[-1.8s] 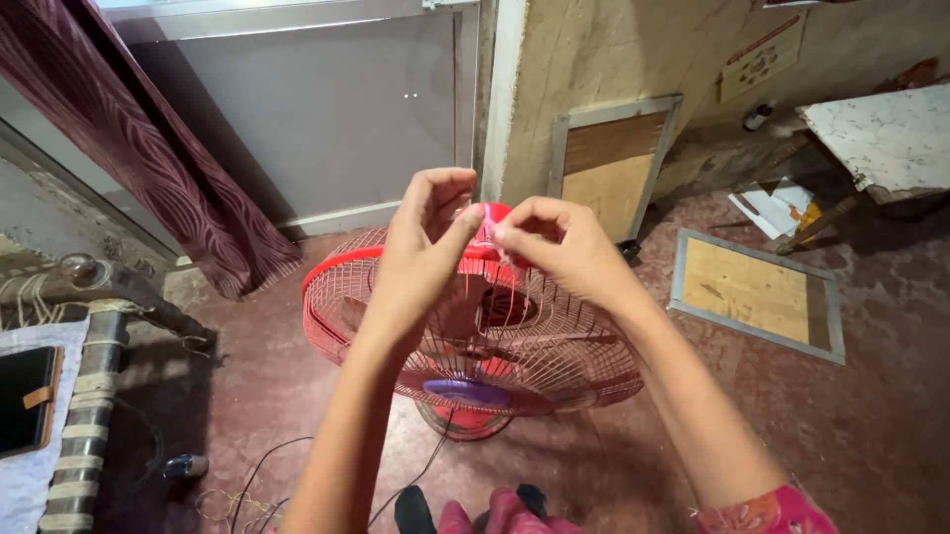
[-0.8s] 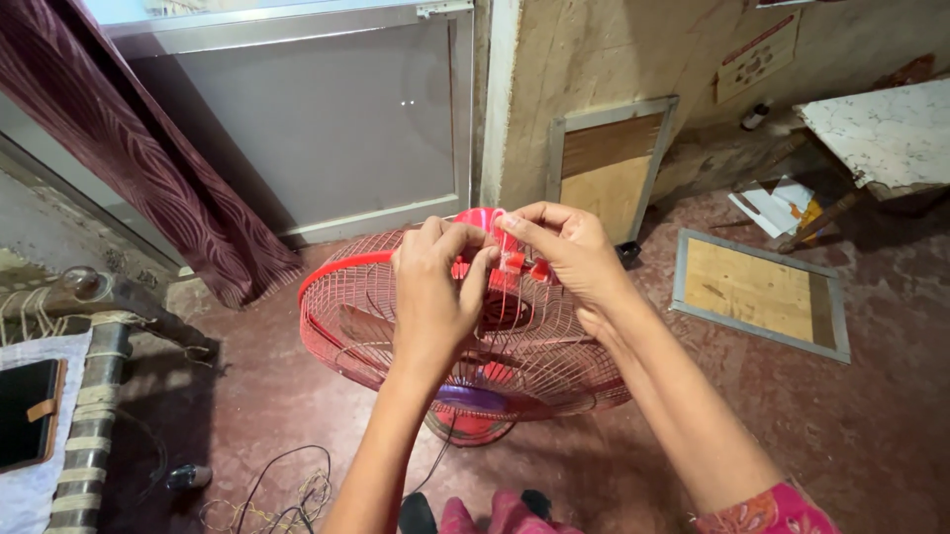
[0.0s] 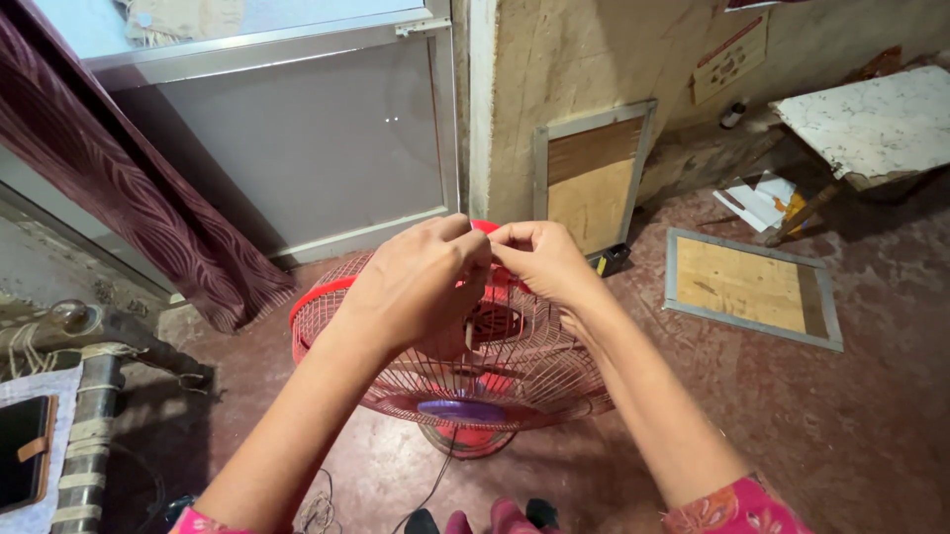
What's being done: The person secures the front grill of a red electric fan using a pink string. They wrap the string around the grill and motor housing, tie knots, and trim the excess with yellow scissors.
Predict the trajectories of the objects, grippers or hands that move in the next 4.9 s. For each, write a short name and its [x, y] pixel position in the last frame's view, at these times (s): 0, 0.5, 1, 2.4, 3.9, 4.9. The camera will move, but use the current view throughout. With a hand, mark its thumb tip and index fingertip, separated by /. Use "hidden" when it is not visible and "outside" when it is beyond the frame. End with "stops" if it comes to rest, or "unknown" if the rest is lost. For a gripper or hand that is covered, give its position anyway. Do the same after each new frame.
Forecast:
left hand: [476, 278]/[474, 265] [483, 283]/[483, 250] [482, 275]/[471, 258] [458, 250]/[448, 239] [482, 270]/[471, 260] [480, 256]/[469, 239]
right hand: [488, 246]/[482, 256] [499, 229]/[489, 239] [506, 223]/[498, 231] [505, 232]/[507, 240] [505, 233]/[508, 241] [498, 200]/[502, 204]

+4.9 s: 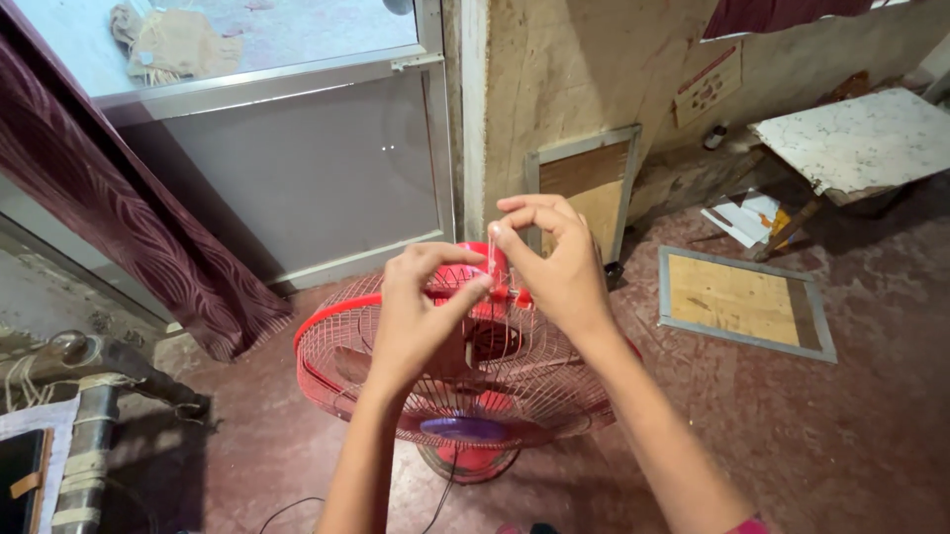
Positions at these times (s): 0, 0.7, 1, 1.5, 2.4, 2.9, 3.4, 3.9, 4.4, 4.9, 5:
pink string: [493, 267] [475, 293] [485, 298] [488, 302] [487, 311] [499, 307] [488, 301] [487, 296] [496, 300] stops
left hand: [481, 282]/[470, 266] [404, 270]/[393, 245] [475, 305]/[470, 286] [469, 294]/[462, 287] [464, 294]/[460, 287] [481, 310]/[470, 290] [458, 303]/[448, 287] [481, 309]/[472, 300] [484, 307]/[466, 299] [481, 312]/[472, 287] [484, 301]/[473, 289]
right hand: [498, 229]/[501, 232] [491, 314]/[502, 311] [491, 312]/[501, 312] [506, 323]/[516, 321] [502, 323]/[498, 319] [538, 292]/[539, 279] [514, 300]/[512, 290] stops

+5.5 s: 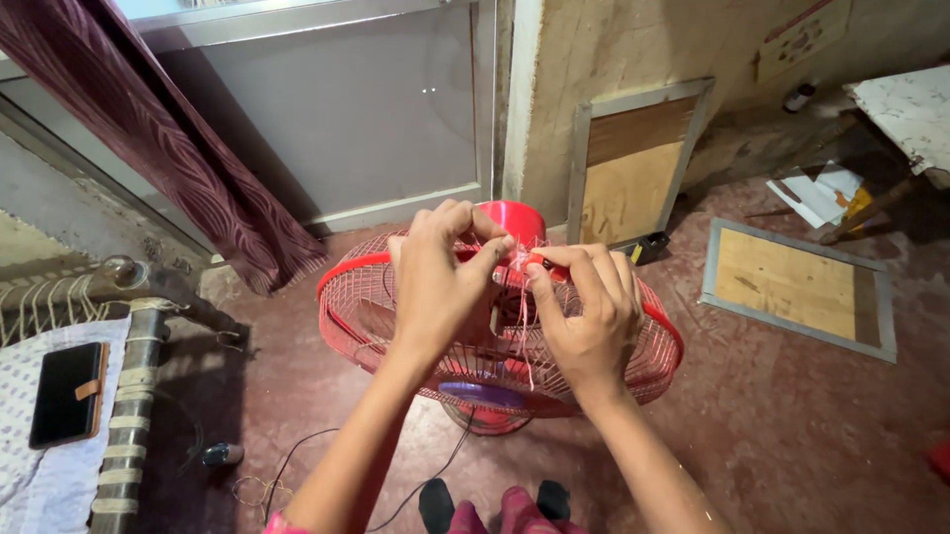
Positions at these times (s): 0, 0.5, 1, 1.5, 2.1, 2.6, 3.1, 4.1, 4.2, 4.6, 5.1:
pink string: [521, 264] [514, 263] [518, 261] [522, 262] [521, 256] [520, 265] [535, 247] [532, 255] [529, 255] [528, 252] [542, 244]
left hand: [512, 242]/[493, 245] [506, 293]/[499, 286] [492, 252]/[480, 246] [500, 243]/[485, 237] [504, 240]/[488, 238] [497, 250]/[482, 248] [519, 237]/[506, 236] [515, 254]/[511, 243] [515, 254]/[513, 245] [513, 258]/[511, 245] [551, 263]/[533, 242]
right hand: [532, 267]/[544, 259] [530, 267]/[541, 254] [533, 267]/[542, 252] [556, 259]/[563, 249] [551, 254]/[556, 257] [545, 255]/[552, 263] [561, 252]/[572, 247] [555, 230]/[555, 236] [553, 229]/[551, 235] [555, 231]/[553, 235] [563, 239]/[553, 236]

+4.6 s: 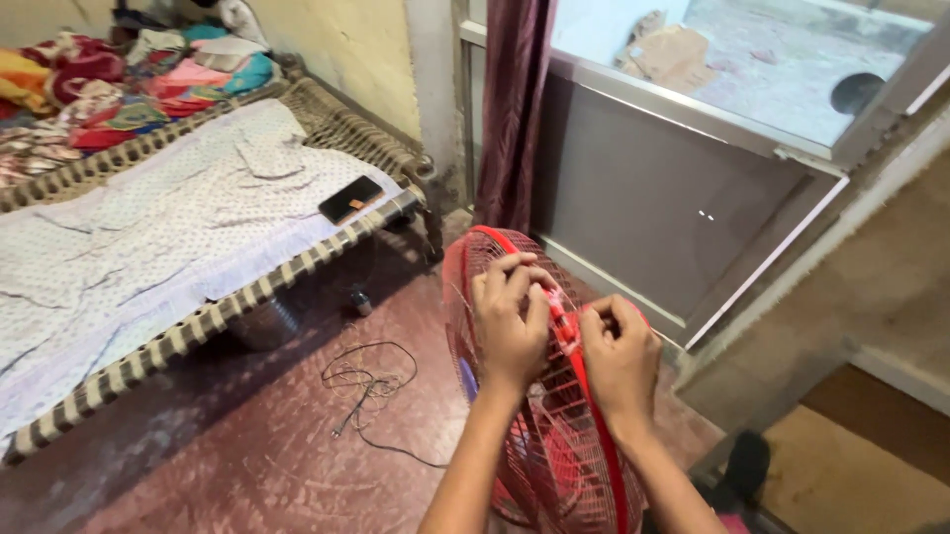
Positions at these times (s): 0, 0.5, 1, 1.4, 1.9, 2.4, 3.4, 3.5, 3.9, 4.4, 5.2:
pink string: [557, 301] [565, 300] [577, 313] [569, 311] [562, 327] [567, 311] [564, 309] [563, 307] [563, 298] [566, 299] [587, 293]
left hand: [536, 287]/[547, 282] [554, 315]/[558, 290] [575, 329]/[575, 302] [561, 309]/[538, 300] [494, 324]/[477, 307] [569, 327]/[556, 314] [555, 310]/[543, 311] [558, 309]/[545, 308] [560, 312]/[559, 279] [561, 308]/[560, 291] [586, 288]/[587, 298]
right hand: [594, 311]/[594, 317] [586, 315]/[584, 310] [581, 325]/[579, 305] [586, 326]/[579, 312] [570, 334]/[574, 313] [588, 326]/[581, 319] [576, 313]/[578, 313] [574, 303]/[571, 292] [568, 283]/[566, 284] [575, 299]/[562, 281] [599, 281]/[606, 298]

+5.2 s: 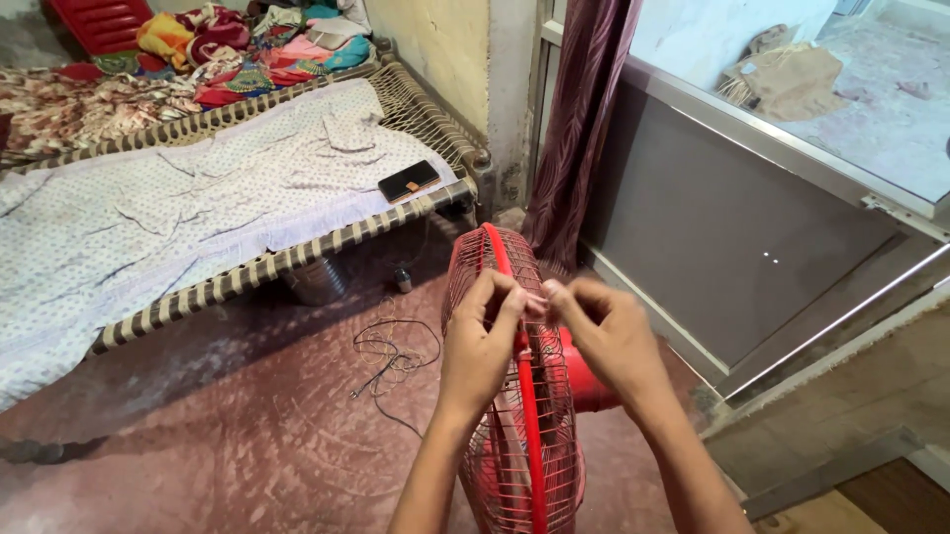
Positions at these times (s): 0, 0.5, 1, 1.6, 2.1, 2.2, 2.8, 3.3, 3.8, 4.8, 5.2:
pink string: [531, 300] [527, 308] [536, 305] [519, 309] [510, 295] [510, 298] [505, 305] [469, 319] [506, 320] [514, 322] [515, 324]
left hand: [522, 293]/[525, 304] [511, 288]/[515, 305] [533, 305]/[528, 315] [490, 271]/[491, 275] [472, 280]/[485, 281] [469, 280]/[484, 281] [471, 294]/[467, 279] [401, 287]/[396, 278] [409, 287]/[385, 257] [504, 345]/[499, 335] [516, 354]/[507, 349]
right hand: [551, 292]/[560, 311] [539, 299]/[541, 325] [534, 305]/[541, 321] [545, 301]/[538, 314] [534, 303]/[535, 313] [533, 303]/[534, 313] [522, 308]/[523, 302] [500, 311]/[513, 304] [540, 282]/[528, 276] [537, 330]/[533, 326] [537, 342]/[535, 342]

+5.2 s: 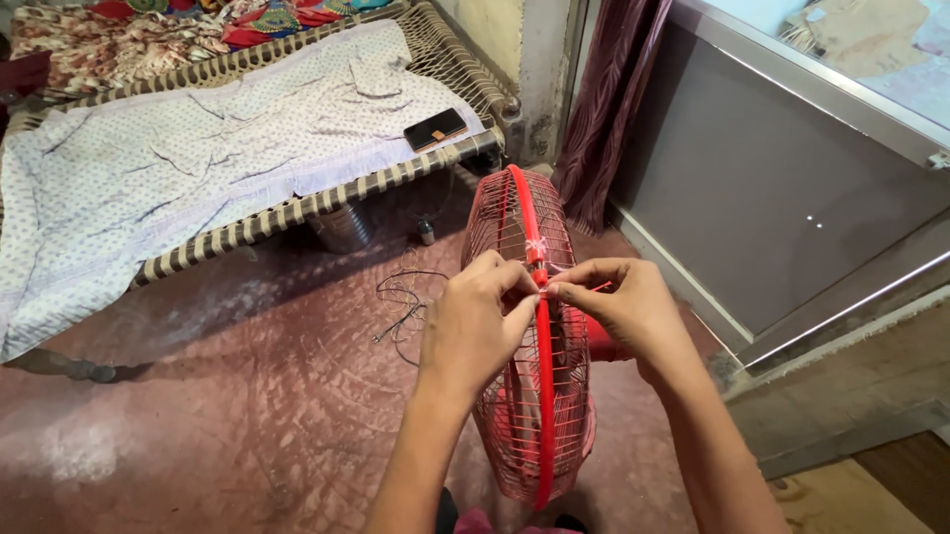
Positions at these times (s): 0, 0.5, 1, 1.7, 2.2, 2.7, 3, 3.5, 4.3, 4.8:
pink string: [539, 261] [534, 258] [530, 255] [510, 234] stops
yellow-handled scissors: hidden hidden hidden [536, 488] [536, 488] [536, 488] [536, 488] [574, 507] outside [719, 415]
left hand: [537, 295]/[528, 290] [541, 290]/[518, 284] [548, 296]/[519, 286] [534, 307]/[524, 286] [597, 520]/[594, 502] outside outside [546, 527]/[535, 524] outside [797, 489]/[767, 478]
right hand: [558, 287]/[556, 287] [557, 290]/[552, 285] [560, 290]/[548, 284] [581, 308]/[568, 288] [672, 489]/[659, 477] [654, 533]/[648, 520] outside outside/[614, 527] [821, 509]/[813, 503] [789, 387]/[776, 398]

